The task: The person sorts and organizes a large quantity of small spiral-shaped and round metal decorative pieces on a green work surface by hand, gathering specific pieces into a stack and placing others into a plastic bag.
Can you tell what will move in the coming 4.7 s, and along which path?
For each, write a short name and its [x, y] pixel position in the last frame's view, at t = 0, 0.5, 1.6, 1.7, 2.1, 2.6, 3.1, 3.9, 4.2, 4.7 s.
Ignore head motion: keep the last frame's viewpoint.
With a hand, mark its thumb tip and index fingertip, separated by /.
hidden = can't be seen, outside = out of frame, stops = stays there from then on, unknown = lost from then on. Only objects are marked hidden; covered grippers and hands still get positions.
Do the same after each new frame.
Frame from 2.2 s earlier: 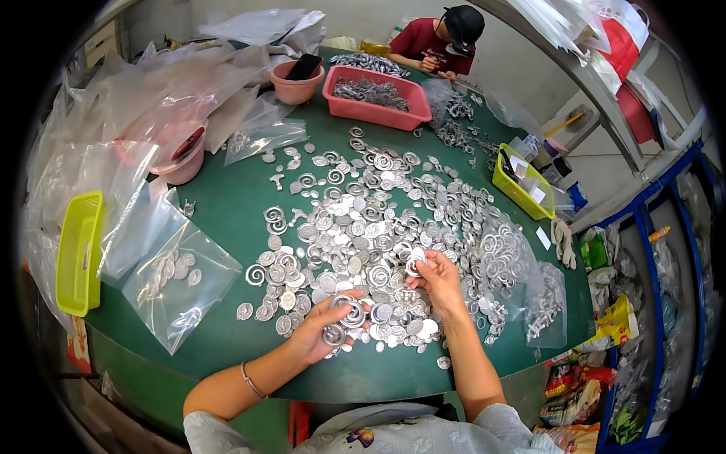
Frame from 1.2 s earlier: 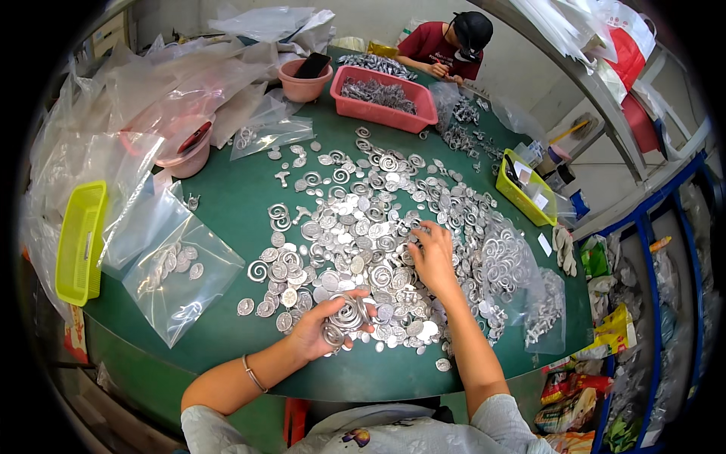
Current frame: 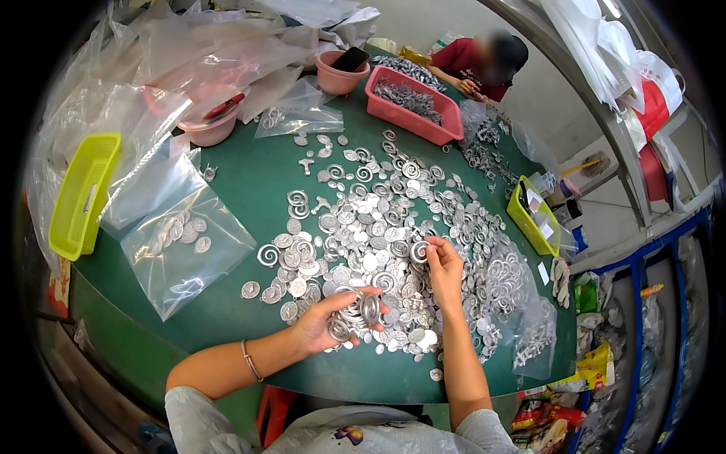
stack of silver spiral pieces: [354, 316] [355, 319] [361, 324] [364, 327] [349, 308] [488, 316] hidden hidden hidden hidden
left hand: [350, 293]/[378, 291] [356, 299]/[382, 299] [368, 321]/[381, 314] [360, 323]/[378, 318] [338, 298]/[359, 295] [506, 302]/[499, 302] [454, 336]/[462, 320] [373, 309]/[366, 305] [375, 308]/[370, 304] [381, 316]/[381, 303]
right hand: [425, 248]/[422, 243] [399, 253]/[409, 249] [382, 315]/[370, 298] [394, 309]/[388, 291] [448, 335]/[446, 330] [476, 353]/[492, 343] [461, 351]/[473, 341] [413, 251]/[416, 244] [395, 259]/[402, 254] [393, 262]/[400, 252]

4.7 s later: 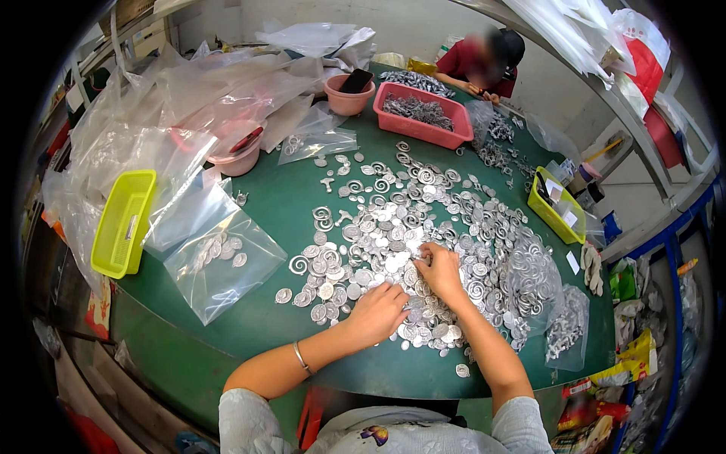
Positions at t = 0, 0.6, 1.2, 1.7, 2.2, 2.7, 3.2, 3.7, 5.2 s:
handful of small metal pieces: hidden [422, 262] [404, 318] [411, 333] [419, 340] [422, 343] stops
handful of silver spiral pieces: hidden hidden hidden [360, 256] [347, 232] [321, 264] [347, 250] [327, 261] [353, 201]
left hand: [406, 314]/[405, 302] [406, 285]/[414, 275] [407, 292]/[426, 303] [427, 325]/[434, 331] [437, 352]/[439, 358] [440, 358]/[442, 362] [441, 353]/[444, 356] stops
right hand: [416, 264]/[422, 254] [430, 258]/[425, 253] [390, 256]/[393, 248] [368, 263]/[364, 250] [349, 240]/[352, 235] [320, 278]/[320, 262] [344, 241]/[343, 244] [338, 270]/[336, 270] [355, 179]/[344, 188]

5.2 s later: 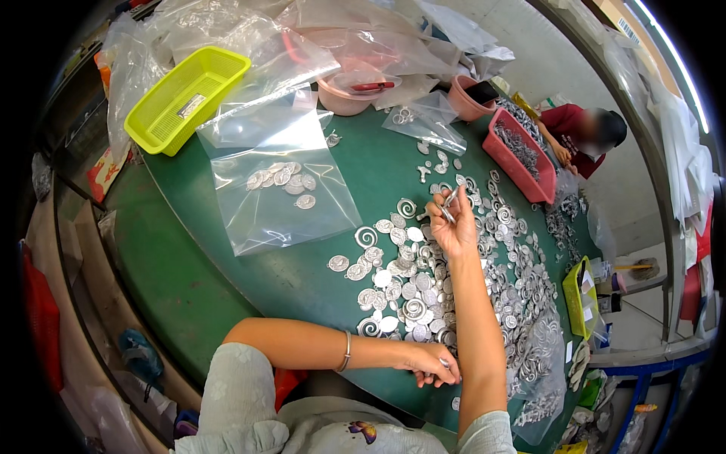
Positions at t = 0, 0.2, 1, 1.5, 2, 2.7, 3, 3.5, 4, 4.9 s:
handful of small metal pieces: [442, 363] [443, 363] [443, 364] [443, 364] [443, 363] [443, 343] [438, 344] [433, 341] [429, 339] [423, 331]
handful of silver spiral pieces: [447, 205] [437, 213] [439, 214] hidden hidden [471, 239] [433, 212] [466, 287] [493, 366] [525, 425]
right hand: [459, 186]/[445, 189] [432, 191]/[431, 195] [462, 192]/[434, 184] [359, 248]/[371, 231] [383, 233]/[386, 229] [480, 215]/[469, 212] [419, 219]/[434, 217] [415, 218]/[430, 218] [482, 376]/[485, 364] [538, 418]/[536, 413]

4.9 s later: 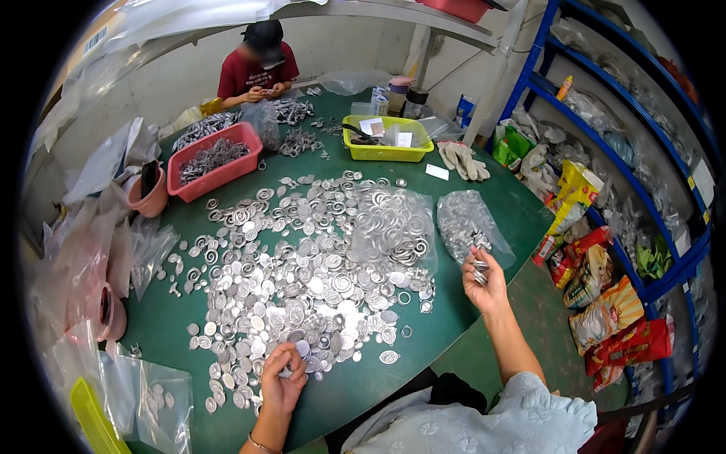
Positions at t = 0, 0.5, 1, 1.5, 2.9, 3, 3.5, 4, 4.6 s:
handful of silver spiral pieces: [480, 270] [411, 281] hidden hidden hidden hidden hidden hidden hidden
few small metal toggle pieces: hidden hidden hidden hidden hidden hidden [276, 312] [455, 318] [473, 261]
left hand: [285, 353]/[291, 346] [288, 353]/[293, 346] [299, 349]/[309, 343] [280, 340]/[298, 354] [289, 342]/[303, 355] [289, 343]/[302, 357] [283, 344]/[293, 359] stops
right hand: [481, 251]/[473, 252] [422, 267]/[406, 265] [347, 296]/[349, 264] [187, 295]/[174, 284] [211, 242]/[216, 229] [212, 247]/[214, 234] [276, 301]/[275, 306] [455, 319]/[448, 318] [462, 264]/[461, 250]

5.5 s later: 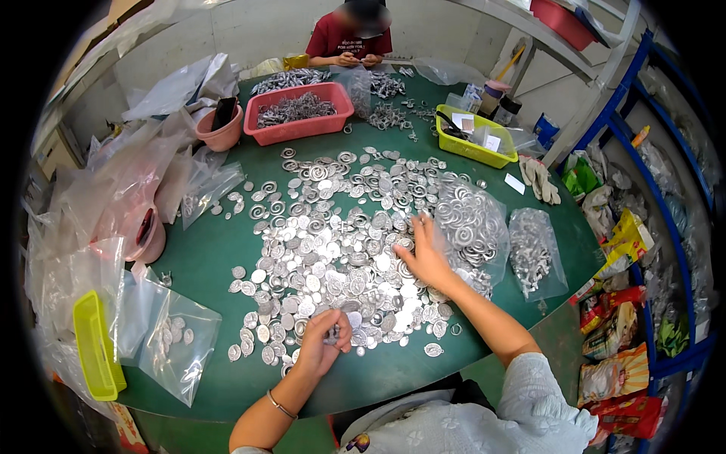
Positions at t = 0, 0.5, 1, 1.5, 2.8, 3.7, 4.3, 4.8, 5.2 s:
handful of small metal pieces: [332, 335] [333, 333] [330, 333] [332, 334] [336, 337] [345, 339] [387, 388] [403, 389] hidden
few small metal toggle pieces: hidden hidden [384, 304] [437, 316] [388, 262] [545, 292] hidden hidden hidden
stack of silver spiral pieces: hidden hidden hidden hidden hidden hidden hidden [451, 301] [410, 383]
left hand: [334, 309]/[340, 329] [336, 308]/[343, 326] [332, 308]/[339, 327] [335, 311]/[341, 328] [340, 315]/[347, 330] [350, 318]/[355, 325] [389, 367]/[396, 367] [410, 372]/[416, 359] [409, 377]/[417, 359]
right hand: [396, 245]/[414, 222] [393, 248]/[406, 230] [376, 317]/[380, 294] [426, 318]/[428, 308] [381, 269]/[388, 263] [541, 289]/[543, 278] [476, 310]/[489, 284] [453, 296]/[451, 293] [427, 295]/[433, 284]

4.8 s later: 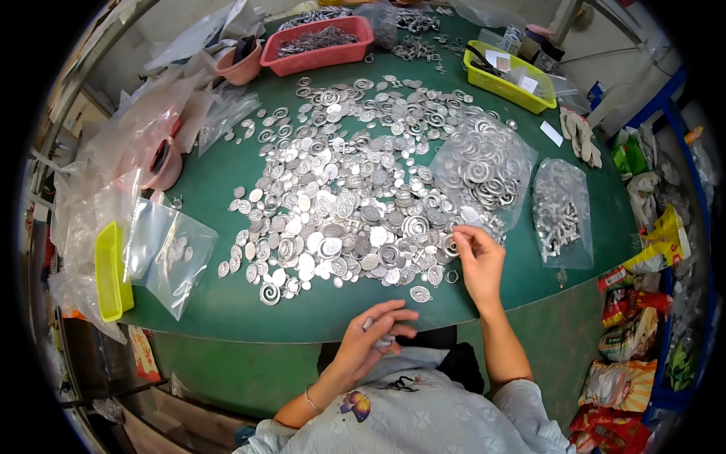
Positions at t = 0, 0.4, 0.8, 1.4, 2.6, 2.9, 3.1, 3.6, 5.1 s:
stack of silver spiral pieces: [451, 244] [389, 329] [385, 321] [382, 318] [386, 333] [391, 328] [382, 334] stops
silver spiral piece: hidden hidden hidden hidden hidden hidden [390, 255] [433, 235] hidden
left hand: [386, 316]/[400, 303] [387, 322]/[403, 303] [380, 306]/[392, 284] [363, 301]/[385, 291] [367, 305]/[391, 312] [378, 305]/[398, 300] [366, 309]/[388, 309] [371, 311]/[386, 307] [374, 312]/[392, 300]
right hand: [455, 239]/[453, 235] [425, 232]/[433, 220] [416, 282]/[423, 271] [436, 265]/[442, 258] [526, 204]/[529, 199] [447, 264]/[445, 240] [398, 266]/[397, 238] [441, 228]/[441, 222] [423, 219]/[427, 204]

